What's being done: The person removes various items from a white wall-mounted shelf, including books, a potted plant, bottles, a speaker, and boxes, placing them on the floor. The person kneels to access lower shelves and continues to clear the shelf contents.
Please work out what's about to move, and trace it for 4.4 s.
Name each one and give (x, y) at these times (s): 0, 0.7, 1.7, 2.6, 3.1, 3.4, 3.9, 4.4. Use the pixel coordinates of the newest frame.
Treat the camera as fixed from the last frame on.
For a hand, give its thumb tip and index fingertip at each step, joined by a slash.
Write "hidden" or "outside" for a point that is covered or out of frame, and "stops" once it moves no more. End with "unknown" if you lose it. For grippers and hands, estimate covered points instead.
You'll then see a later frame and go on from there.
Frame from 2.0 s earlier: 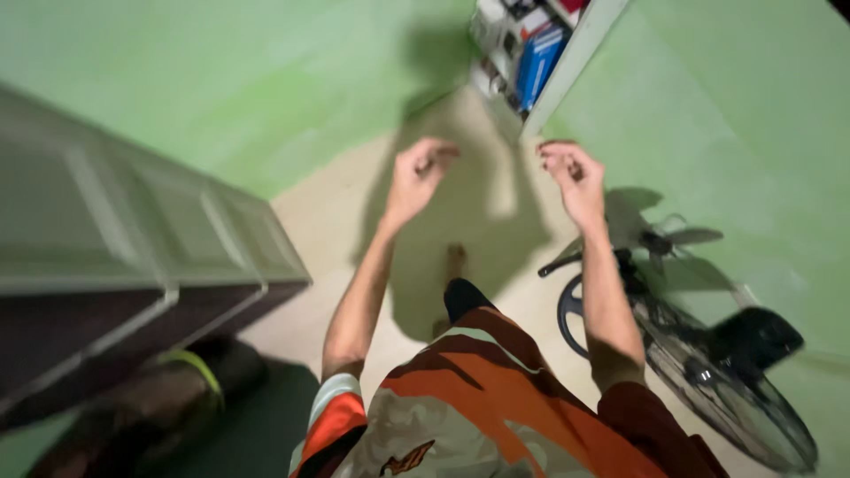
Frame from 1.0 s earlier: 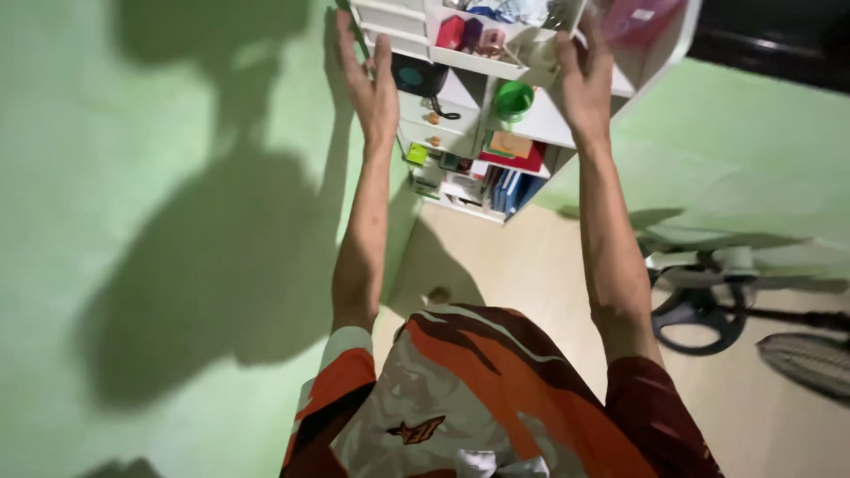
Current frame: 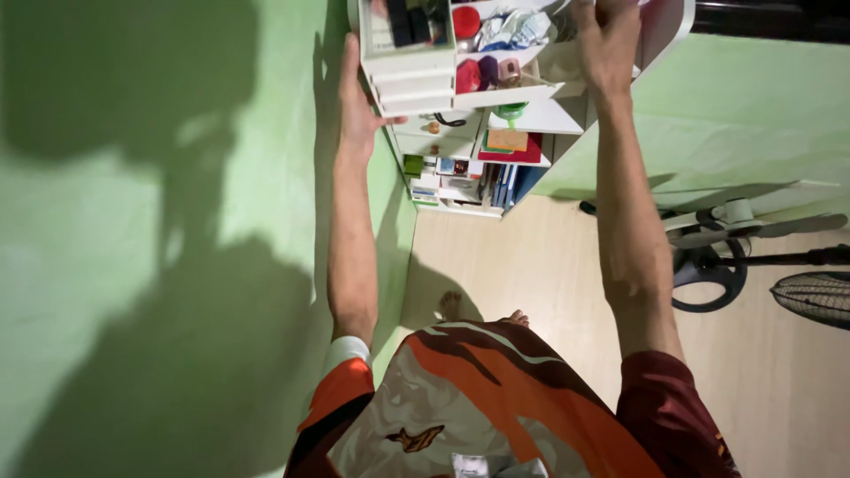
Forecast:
white compartment organizer tray: (471, 44) (468, 57) (487, 158) (651, 240) (605, 218) (576, 217) (552, 219) (548, 211)
left hand: (349, 51)/(380, 42) (375, 76)/(357, 39) (389, 220)/(392, 191) (570, 225)/(565, 208) (545, 215)/(546, 213) (530, 218)/(529, 218) (523, 223)/(518, 215) (512, 215)/(511, 218)
right hand: outside/(593, 21) outside/(587, 1) (578, 96)/(578, 100) (712, 247)/(707, 251) (645, 227)/(642, 231) (609, 217)/(610, 220) (573, 220)/(577, 220) (572, 210)/(574, 207)

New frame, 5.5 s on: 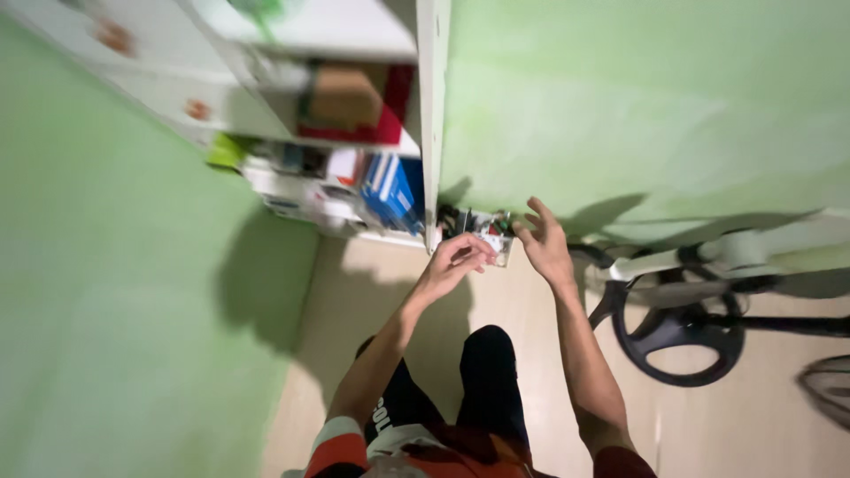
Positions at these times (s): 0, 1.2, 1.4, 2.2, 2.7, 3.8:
bunch of pink and cream bottles: hidden hidden hidden hidden outside (546, 263)
left hand: (484, 256)/(488, 254) outside outside outside (605, 179)/(602, 54) (540, 269)/(532, 252)
right hand: (519, 226)/(534, 200) outside outside unknown

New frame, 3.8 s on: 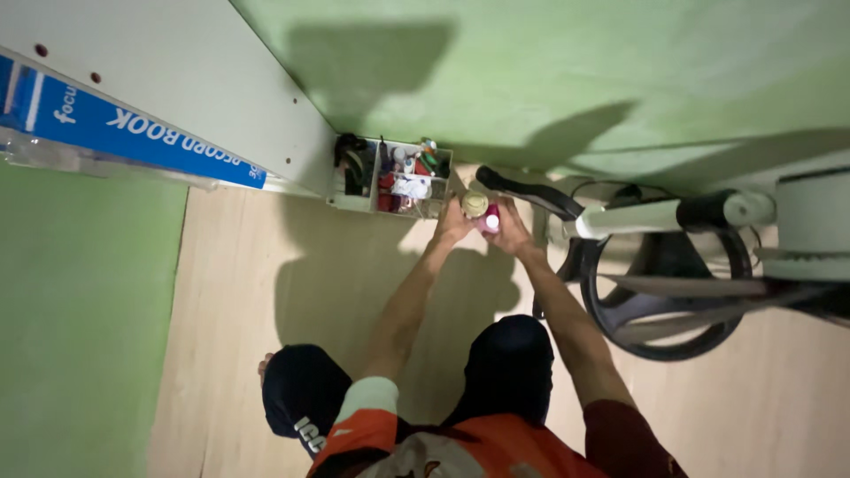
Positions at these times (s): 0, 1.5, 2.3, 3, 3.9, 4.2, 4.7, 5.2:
bunch of pink and cream bottles: (482, 211) (461, 214) stops
left hand: (485, 215)/(475, 191) (451, 225)/(440, 182) outside unknown
right hand: (478, 232)/(486, 192) (473, 243)/(502, 183) outside unknown

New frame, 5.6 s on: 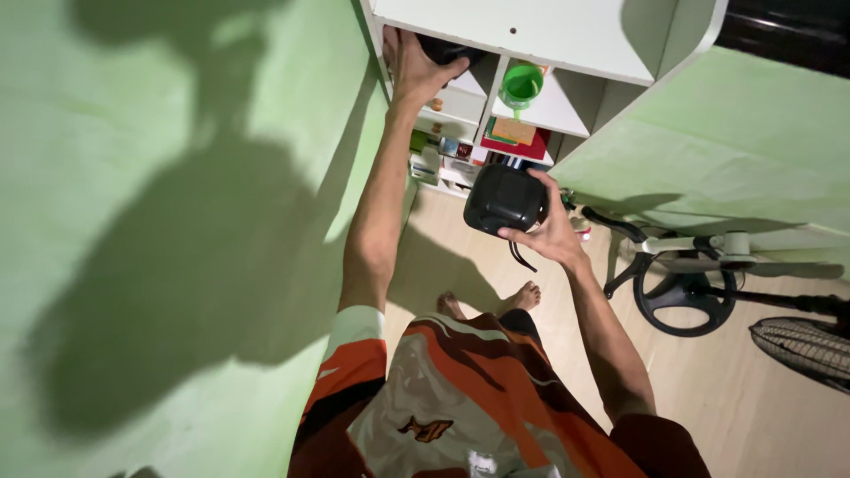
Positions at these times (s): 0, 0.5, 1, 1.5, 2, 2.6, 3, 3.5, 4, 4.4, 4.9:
rounded black speaker with strap: (505, 200) (500, 204) (513, 202) (585, 211) (623, 257) (587, 255) (551, 247) (530, 232) (533, 231) stops
boxy black speaker with buttons: (449, 52) (467, 71) (446, 114) (514, 190) (566, 240) (559, 245) (525, 238) (506, 225) (510, 223) stops
left hand: (464, 65)/(412, 13) (444, 49)/(410, 57) (415, 149)/(403, 112) (485, 223)/(488, 167) (557, 261)/(562, 217) (551, 257)/(553, 229) (520, 246)/(518, 223) (500, 232)/(498, 211) (506, 235)/(498, 205) (520, 221)/(521, 215) (515, 151)/(512, 147)
right hand: (501, 235)/(530, 171) (496, 236)/(523, 177) (516, 218)/(532, 167) (589, 233)/(612, 173) (624, 277)/(642, 237) (589, 271)/(601, 247) (555, 261)/(564, 238) (533, 246)/(541, 220) (532, 244)/(544, 214) (532, 224)/(530, 215) (549, 189)/(547, 176)

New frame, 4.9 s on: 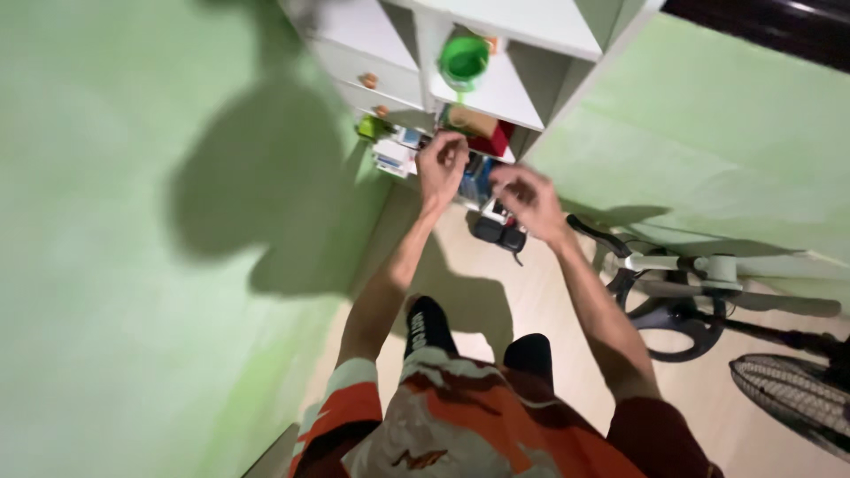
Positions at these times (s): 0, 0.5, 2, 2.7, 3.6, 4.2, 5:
green plastic cup: (465, 61) (460, 75) (486, 218) (530, 253) hidden hidden (522, 246)
round tub with yellow-orange lid: (493, 44) hidden (569, 226) (557, 262) (547, 256) stops
left hand: (463, 144)/(462, 139) (460, 109)/(450, 79) (482, 236)/(485, 195) (524, 259)/(537, 241) (532, 249)/(535, 239) (549, 260)/(559, 249) (392, 129)/(382, 89)
right hand: (495, 190)/(493, 175) (506, 39)/(500, 34) (553, 248)/(586, 220) (544, 267)/(566, 260) (534, 263)/(554, 256) (539, 272)/(568, 260) (461, 278)/(461, 273)

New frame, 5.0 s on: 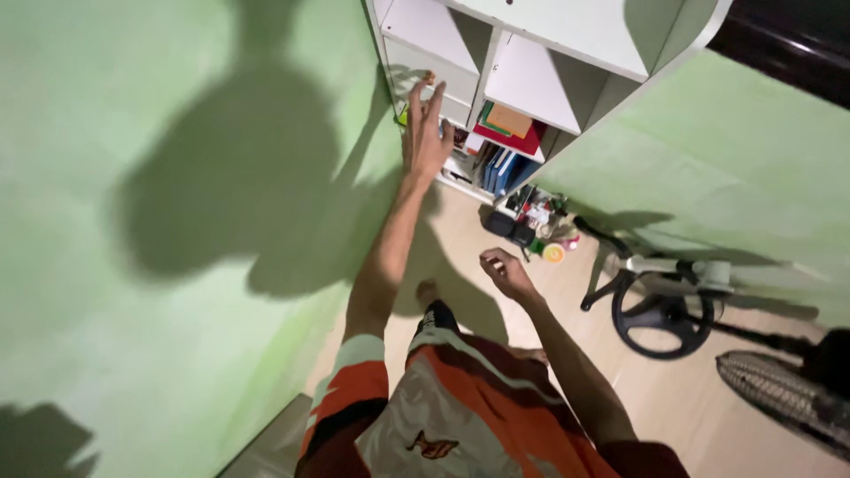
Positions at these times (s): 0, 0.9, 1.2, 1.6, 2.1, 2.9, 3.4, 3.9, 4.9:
small white cabinet door with wooden knob: (430, 73) (406, 96) (386, 96) (365, 87) stops
small white cabinet door with wooden knob: (449, 106) (449, 106) (449, 106) (430, 105) (426, 115) (376, 112) stops
blue plastic package: hidden (457, 79) (457, 79) (457, 79) (457, 79) (457, 79) (439, 78) (417, 126) (393, 168)
left hand: (441, 125)/(437, 89) (396, 138)/(393, 110) (410, 176)/(410, 163) (435, 143)/(433, 113) (418, 143)/(423, 128) (401, 127)/(401, 102) (424, 137)/(425, 122) (422, 142)/(424, 133) (391, 180)/(397, 176)
right hand: (484, 262)/(484, 258) (466, 174)/(459, 155) (391, 152)/(384, 131) (370, 153)/(351, 105) (458, 148)/(467, 123) (432, 127)/(432, 97) (444, 96)/(459, 70) (411, 187)/(427, 152) (441, 131)/(450, 104)

